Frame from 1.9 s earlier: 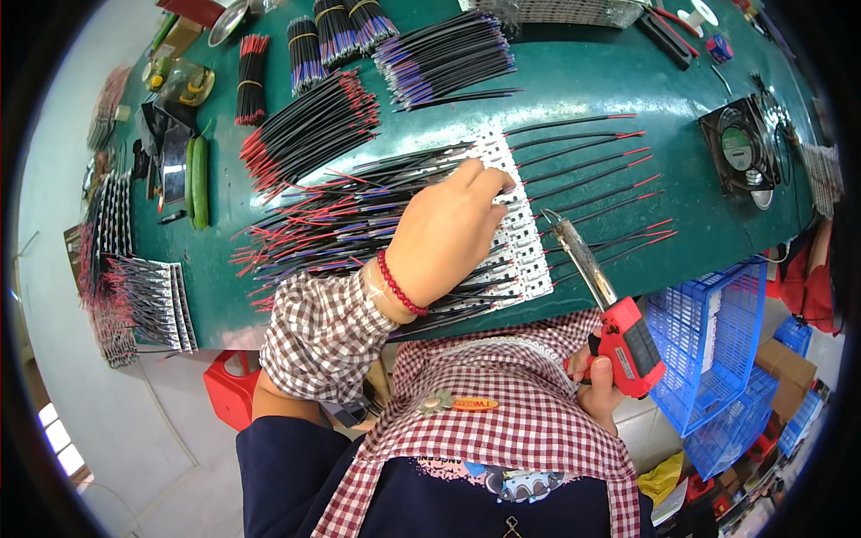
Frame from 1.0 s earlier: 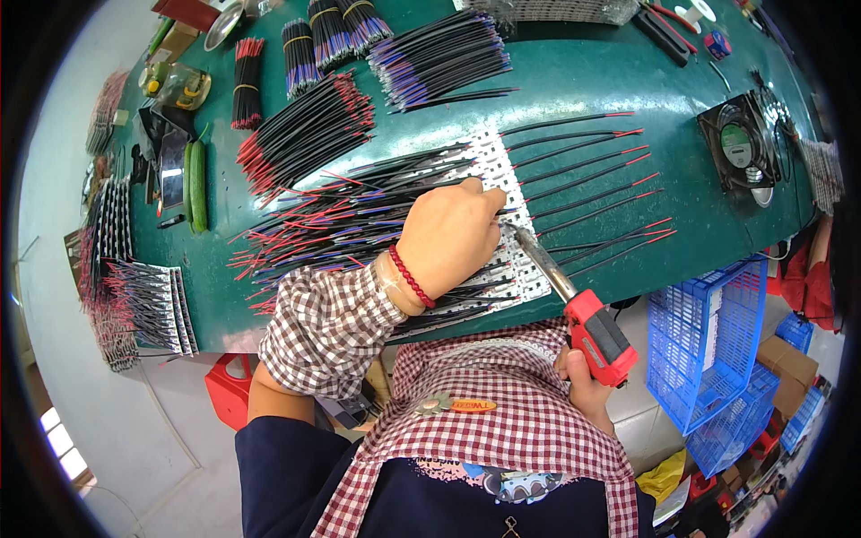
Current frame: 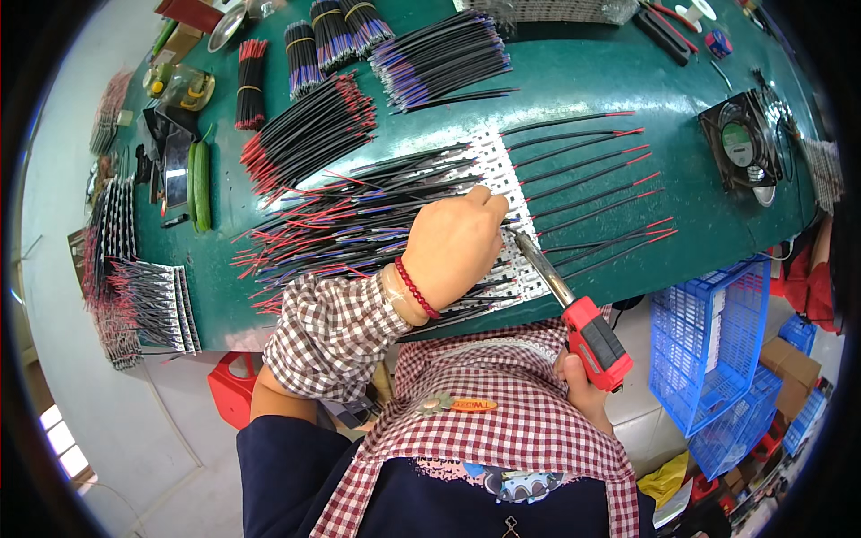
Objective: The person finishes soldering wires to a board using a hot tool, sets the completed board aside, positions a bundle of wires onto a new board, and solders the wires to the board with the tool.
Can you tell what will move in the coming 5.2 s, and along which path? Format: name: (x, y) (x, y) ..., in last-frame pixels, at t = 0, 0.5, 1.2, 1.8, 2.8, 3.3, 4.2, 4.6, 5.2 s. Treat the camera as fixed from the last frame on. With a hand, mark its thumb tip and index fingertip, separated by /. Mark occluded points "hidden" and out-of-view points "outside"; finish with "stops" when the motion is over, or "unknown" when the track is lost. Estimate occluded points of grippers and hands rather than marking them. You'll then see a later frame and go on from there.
red soldering gun: (583, 324) (583, 321) (609, 337) (587, 333) (594, 334) (588, 331) (631, 327) (668, 319) (684, 325)
white circuit board with soldered wires: (422, 234) (422, 234) (422, 234) (422, 234) (422, 234) (422, 234) (405, 240) (408, 257) (408, 257)
left hand: (493, 227)/(486, 220) (492, 230)/(490, 222) (492, 231)/(493, 223) (496, 233)/(488, 233) (497, 233)/(488, 231) (498, 241)/(492, 235) (483, 322)/(491, 251) (476, 95)/(472, 78) (474, 79)/(473, 67)
right hand: (558, 361)/(562, 349) (560, 358)/(561, 348) (583, 371)/(585, 345) (563, 367)/(564, 360) (573, 369)/(575, 348) (566, 370)/(565, 362) (612, 361)/(608, 333) (649, 352)/(642, 324) (665, 352)/(659, 324)

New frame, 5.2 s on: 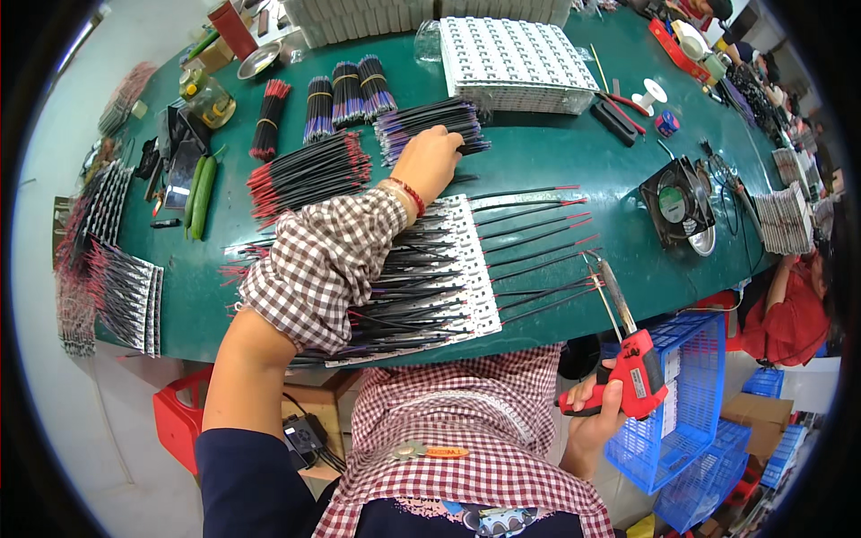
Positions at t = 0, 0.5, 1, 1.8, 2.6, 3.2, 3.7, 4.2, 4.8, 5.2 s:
red soldering gun: (632, 356) (636, 364) (629, 374) (619, 369) (552, 387) (538, 379) (537, 380) (543, 384) (542, 384) (548, 391)
small bunch of purple-tipped black wires: (437, 141) (442, 124) (446, 136) (438, 140) (443, 294) (441, 293) (444, 291) (445, 292) (448, 294) (450, 300)
left hand: (457, 154)/(457, 145) (459, 136)/(460, 127) (462, 150)/(461, 143) (454, 155)/(448, 147) (458, 301)/(453, 293) (457, 298)/(454, 291) (458, 295)/(455, 291) (457, 295)/(453, 290) (460, 302)/(462, 291) (461, 306)/(464, 297)
right hand: (617, 382)/(609, 361) (619, 389)/(610, 365) (613, 395)/(603, 376) (605, 391)/(596, 372) (538, 417)/(528, 418) (525, 406)/(514, 417) (521, 410)/(515, 407) (522, 415)/(519, 409) (518, 416)/(516, 416) (531, 420)/(527, 406)

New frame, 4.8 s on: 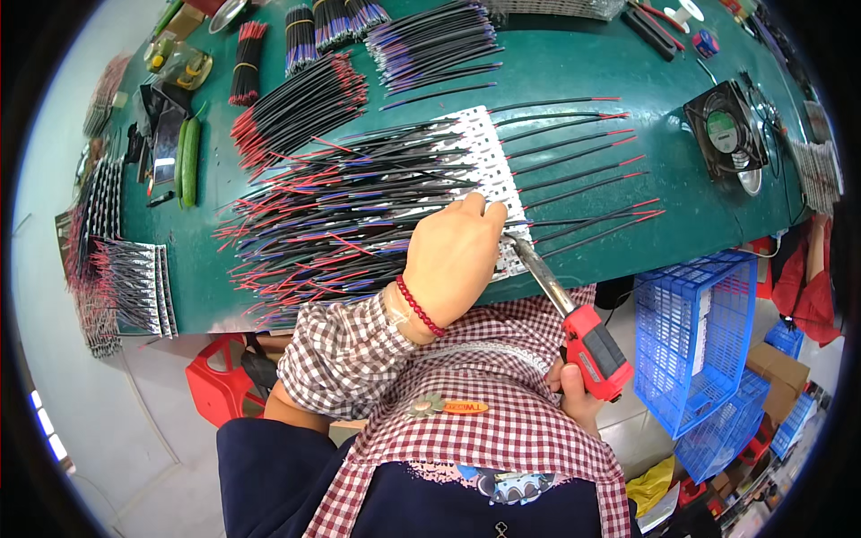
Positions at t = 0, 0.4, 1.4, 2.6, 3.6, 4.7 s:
red soldering gun: (583, 331) (590, 339) (611, 336) (580, 349) (582, 351) (585, 358)
small bunch of purple-tipped black wires: (474, 229) (476, 236) (477, 264) (469, 248) (470, 252) (475, 260)
left hand: (488, 237)/(490, 225) (490, 242)/(492, 231) (504, 259)/(502, 252) (489, 250)/(485, 242) (487, 253)/(487, 243) (492, 257)/(490, 254)
right hand: (556, 369)/(554, 367) (570, 375)/(566, 356) (590, 366)/(575, 382) (559, 382)/(555, 386) (554, 386)/(553, 384) (564, 389)/(554, 384)

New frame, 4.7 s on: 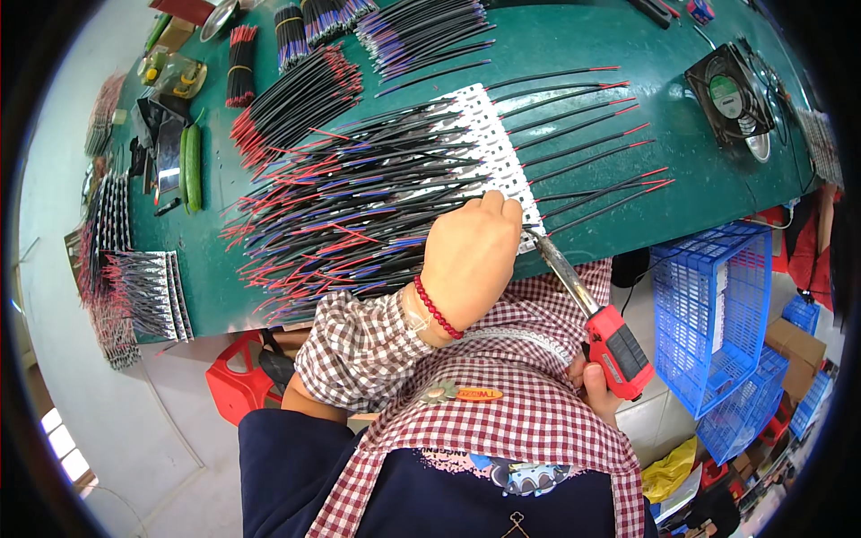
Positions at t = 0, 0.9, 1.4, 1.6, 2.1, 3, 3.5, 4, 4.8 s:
red soldering gun: (605, 332) (598, 340) (592, 338) (599, 341) (597, 344) (620, 341) (682, 336) (724, 338) (733, 338)
white circuit board with soldered wires: (402, 196) (402, 196) (402, 196) (402, 196) (402, 196) (402, 196) (401, 193) (363, 246) (334, 230)
left hand: (505, 231)/(502, 227) (503, 242)/(499, 239) (504, 239)/(499, 236) (503, 240)/(500, 237) (506, 245)/(499, 242) (505, 247)/(496, 242) (461, 286)/(455, 220) (333, 306)/(336, 280) (471, 187)/(453, 126)
right hand: (586, 365)/(576, 360) (575, 372)/(572, 374) (571, 371)/(570, 376) (574, 372)/(572, 376) (573, 374)/(571, 376) (600, 374)/(582, 375) (663, 360)/(656, 324) (708, 349)/(702, 312) (720, 349)/(712, 315)

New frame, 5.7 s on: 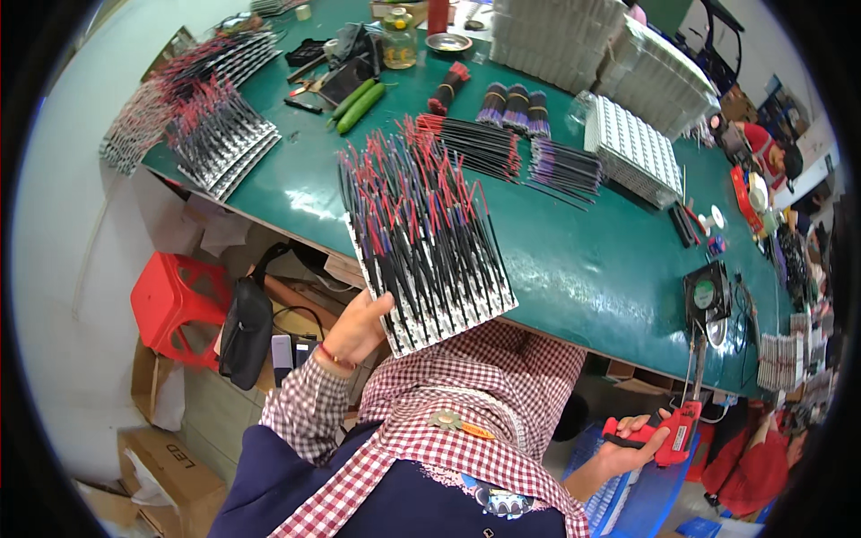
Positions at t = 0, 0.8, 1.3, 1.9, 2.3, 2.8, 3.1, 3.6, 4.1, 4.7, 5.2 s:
red soldering gun: (678, 426) (687, 394) (690, 401) (683, 402) (688, 426) (689, 427) (673, 368) (652, 340) (649, 343) (644, 351) (645, 338)
white circuit board with soldered wires: (428, 256) (365, 237) (230, 143) (225, 128) stops
bare white circuit board: (638, 144) (638, 144) (638, 144) (638, 144) (631, 141) (635, 132) (577, 273) (566, 285) (563, 286) (559, 284) (554, 282)
bunch of red-tipped black wires: hidden hidden hidden hidden hidden hidden hidden hidden hidden (467, 162) (465, 116)
left hand: (390, 294)/(406, 282) (295, 257)/(315, 234) (194, 177)/(196, 178) (242, 140)/(231, 127) (610, 140)/(590, 115) (614, 138)/(619, 118) (517, 285)/(509, 229) (551, 287)/(558, 264) (551, 195)/(567, 157) (482, 167)/(491, 155) (481, 113)/(481, 105)
right hand: (669, 432)/(666, 411) (679, 395)/(673, 375) (687, 375)/(678, 359) (678, 410)/(673, 392) (679, 435)/(674, 417) (680, 434)/(676, 416) (666, 381)/(653, 359) (647, 349)/(633, 335) (645, 353)/(630, 339) (643, 360)/(627, 346) (644, 350)/(626, 338)

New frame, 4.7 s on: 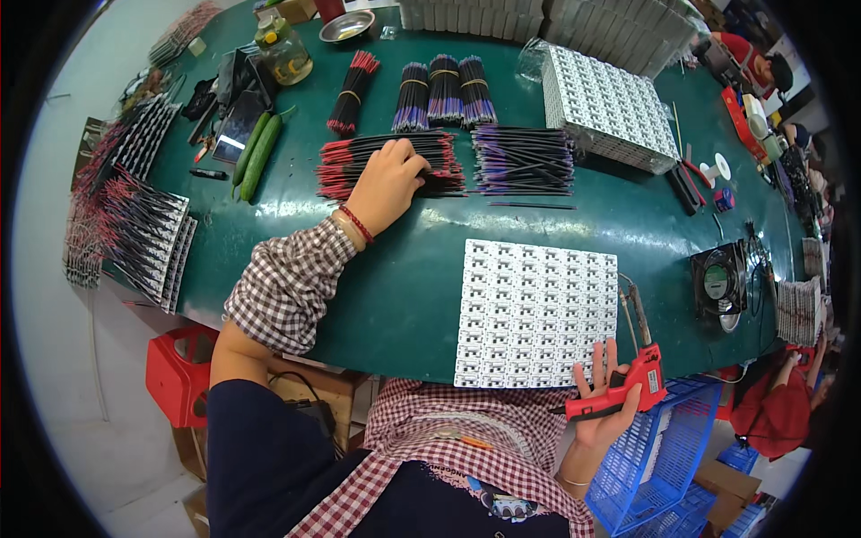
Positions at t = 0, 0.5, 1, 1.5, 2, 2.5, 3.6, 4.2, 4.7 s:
red soldering gun: (643, 371) (644, 359) (644, 356) (647, 357) (676, 383) (609, 346) (538, 333) (548, 338) (533, 336)
bunch of red-tipped black wires: (397, 182) (370, 135) (314, 174) (331, 164) (365, 174) (404, 241) (388, 263) stops
left hand: (418, 181)/(424, 164) (390, 123)/(388, 111) (307, 149)/(316, 134) (327, 132)/(336, 125) (394, 169)/(389, 173) (433, 244)/(419, 236) (434, 263)/(425, 252) (435, 261)/(426, 250) (436, 261)/(432, 250)
right hand: (642, 383)/(624, 366) (643, 373)/(622, 359) (642, 372)/(623, 357) (645, 371)/(627, 354) (667, 401)/(651, 371) (600, 378)/(584, 359) (524, 361)/(514, 378) (534, 369)/(533, 355) (523, 368)/(519, 363)

